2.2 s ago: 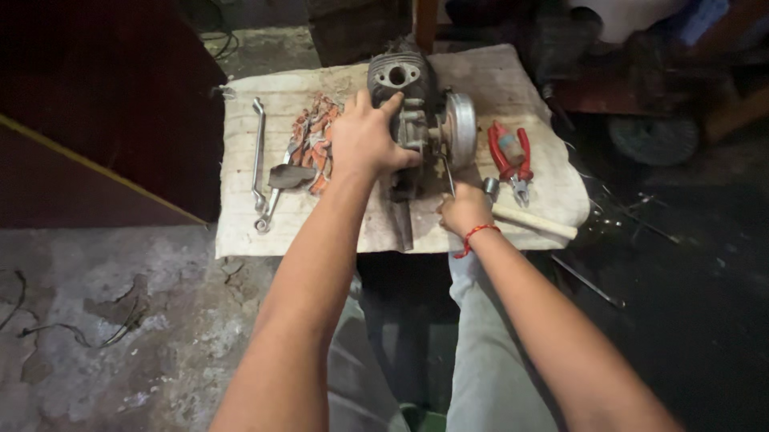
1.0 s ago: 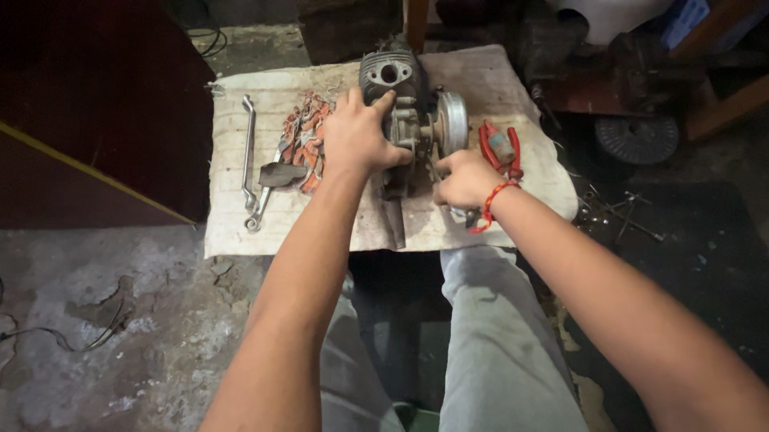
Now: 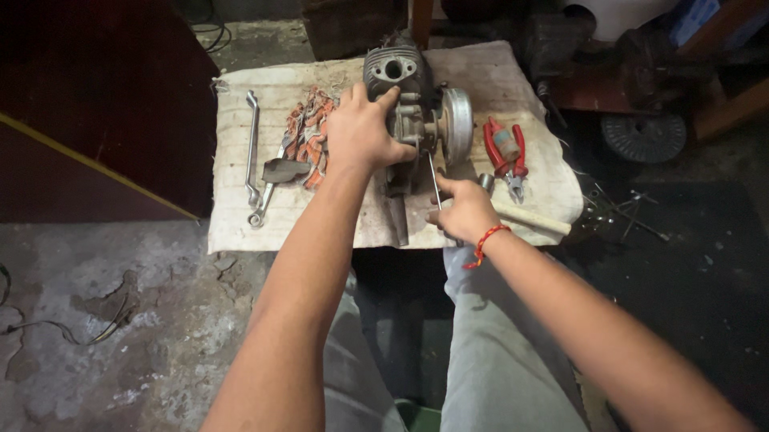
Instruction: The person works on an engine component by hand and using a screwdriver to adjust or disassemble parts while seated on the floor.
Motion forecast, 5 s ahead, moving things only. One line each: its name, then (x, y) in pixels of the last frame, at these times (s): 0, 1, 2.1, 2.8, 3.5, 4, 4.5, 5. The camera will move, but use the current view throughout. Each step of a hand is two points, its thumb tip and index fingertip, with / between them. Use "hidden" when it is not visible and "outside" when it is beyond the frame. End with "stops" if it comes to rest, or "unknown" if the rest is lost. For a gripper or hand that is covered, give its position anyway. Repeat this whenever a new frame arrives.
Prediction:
slim offset ring wrench: (437, 192) (433, 185) (415, 201) stops
right hand: (429, 217)/(431, 178) (429, 188)/(422, 184) (428, 154)/(420, 161) (425, 163)/(422, 154) (420, 157)/(410, 157) (421, 157)/(417, 153) stops

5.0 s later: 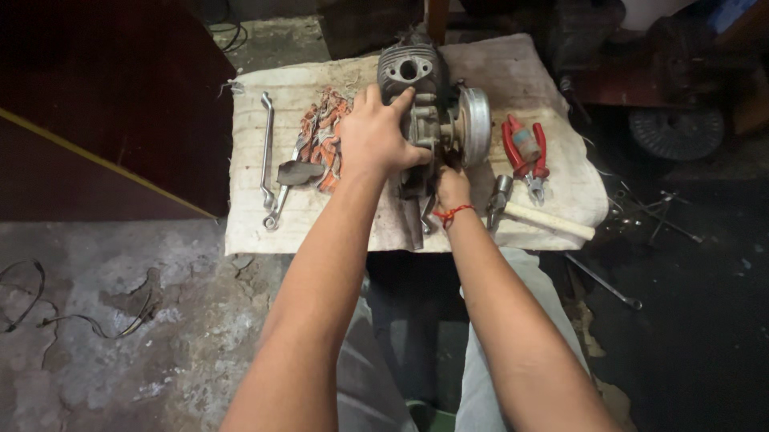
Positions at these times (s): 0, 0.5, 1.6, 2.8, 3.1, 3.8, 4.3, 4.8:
small engine with silver flywheel: (427, 118) (427, 118) (427, 118) (427, 118) (427, 118) (399, 115) (386, 123) (388, 129)
left hand: (425, 157)/(408, 90) (426, 156)/(409, 91) (424, 156)/(409, 90) (424, 156)/(408, 90) (422, 157)/(407, 91) (393, 159)/(373, 95) (366, 164)/(344, 106) (442, 82)/(408, 78)
right hand: (439, 162)/(437, 153) (440, 161)/(438, 152) (440, 164)/(439, 153) (438, 162)/(434, 154) (438, 161)/(431, 155) (480, 139)/(464, 134) (430, 124)/(418, 129) (400, 199)/(418, 150)

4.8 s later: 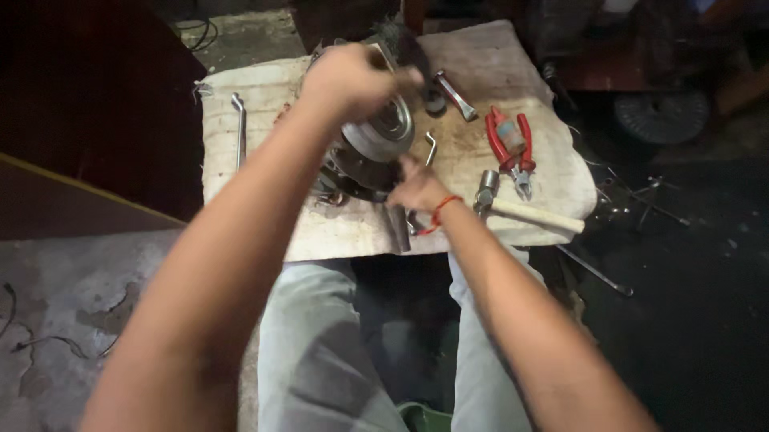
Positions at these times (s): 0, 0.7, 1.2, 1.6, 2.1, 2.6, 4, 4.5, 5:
small engine with silver flywheel: (367, 132) (376, 124) (412, 97) (396, 119) (414, 117) stops
left hand: (416, 82)/(382, 79) (423, 124)/(383, 92) (439, 72)/(393, 31) (379, 68)/(353, 70) (428, 92)/(398, 41) (422, 80)/(411, 47) (420, 76)/(402, 45) (416, 75)/(401, 45) (417, 66)/(392, 49)
right hand: (385, 201)/(401, 150) (387, 189)/(398, 162) (458, 150)/(456, 121) (449, 143)/(434, 110) (442, 129)/(447, 103) (431, 110)/(430, 96) (437, 108)/(427, 104) (441, 107)/(431, 100) (438, 102)/(436, 96)

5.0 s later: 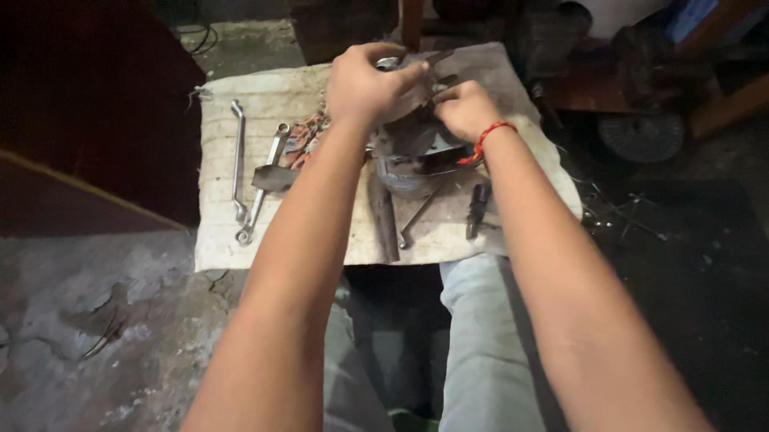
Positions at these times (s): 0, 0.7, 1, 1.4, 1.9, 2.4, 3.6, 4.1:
left hand: (423, 72)/(398, 54) (393, 67)/(386, 49) (365, 217)/(352, 177) (351, 224)/(346, 184) (462, 155)/(398, 110) (448, 160)/(387, 119) (447, 162)/(398, 117) (449, 158)/(398, 121)
right hand: (437, 110)/(435, 103) (448, 109)/(441, 95) (453, 120)/(449, 101) (450, 119)/(450, 109) (449, 125)/(450, 111) (454, 133)/(458, 126) (459, 131)/(451, 125) (449, 133)/(445, 122)

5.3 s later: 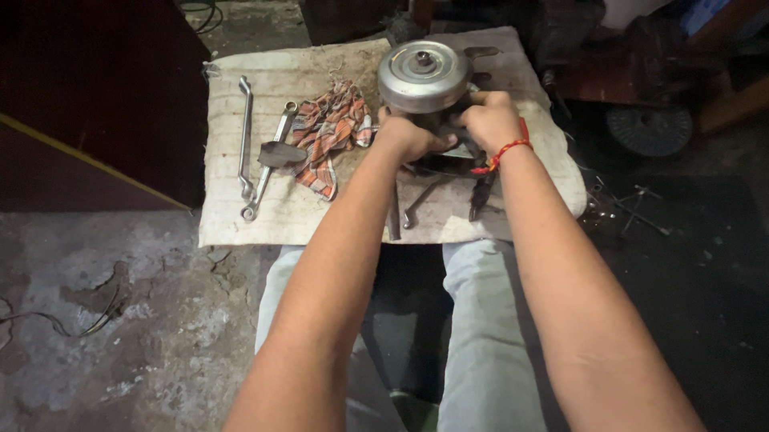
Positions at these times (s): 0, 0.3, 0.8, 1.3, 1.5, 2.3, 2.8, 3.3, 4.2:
left hand: (455, 147)/(413, 110) (458, 145)/(390, 116) (445, 137)/(448, 118) (442, 139)/(446, 111) (442, 139)/(447, 110) (439, 141)/(446, 105) (439, 140)/(447, 108) (440, 139)/(443, 109) (387, 72)/(372, 72)
right hand: (457, 119)/(452, 107) (461, 112)/(458, 106) (473, 104)/(480, 112) (467, 113)/(467, 120) (460, 107)/(468, 123) (461, 109)/(459, 113) (463, 116)/(455, 111) (463, 118)/(457, 106) (457, 120)/(461, 107)

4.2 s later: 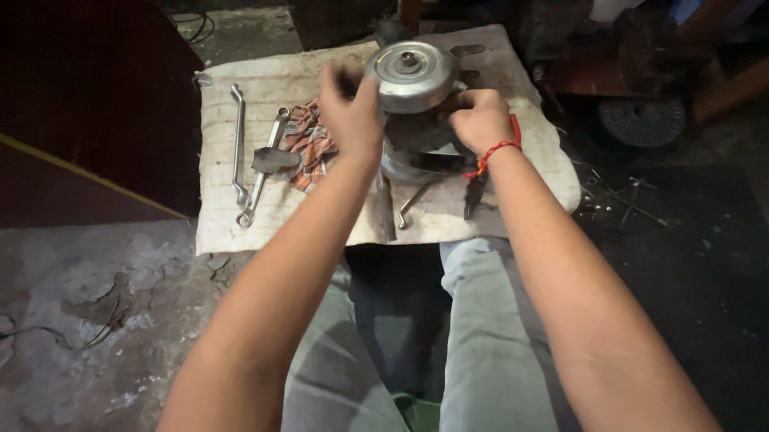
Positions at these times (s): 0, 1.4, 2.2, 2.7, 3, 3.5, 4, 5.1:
left hand: (375, 75)/(361, 75) (420, 46)/(391, 37) stops
right hand: (448, 120)/(452, 107) (451, 115)/(444, 103) (451, 116)/(445, 104) (452, 117)/(446, 103) (455, 110)/(454, 104) (442, 117)/(442, 99) (448, 100)/(447, 81) (449, 114)/(448, 89)

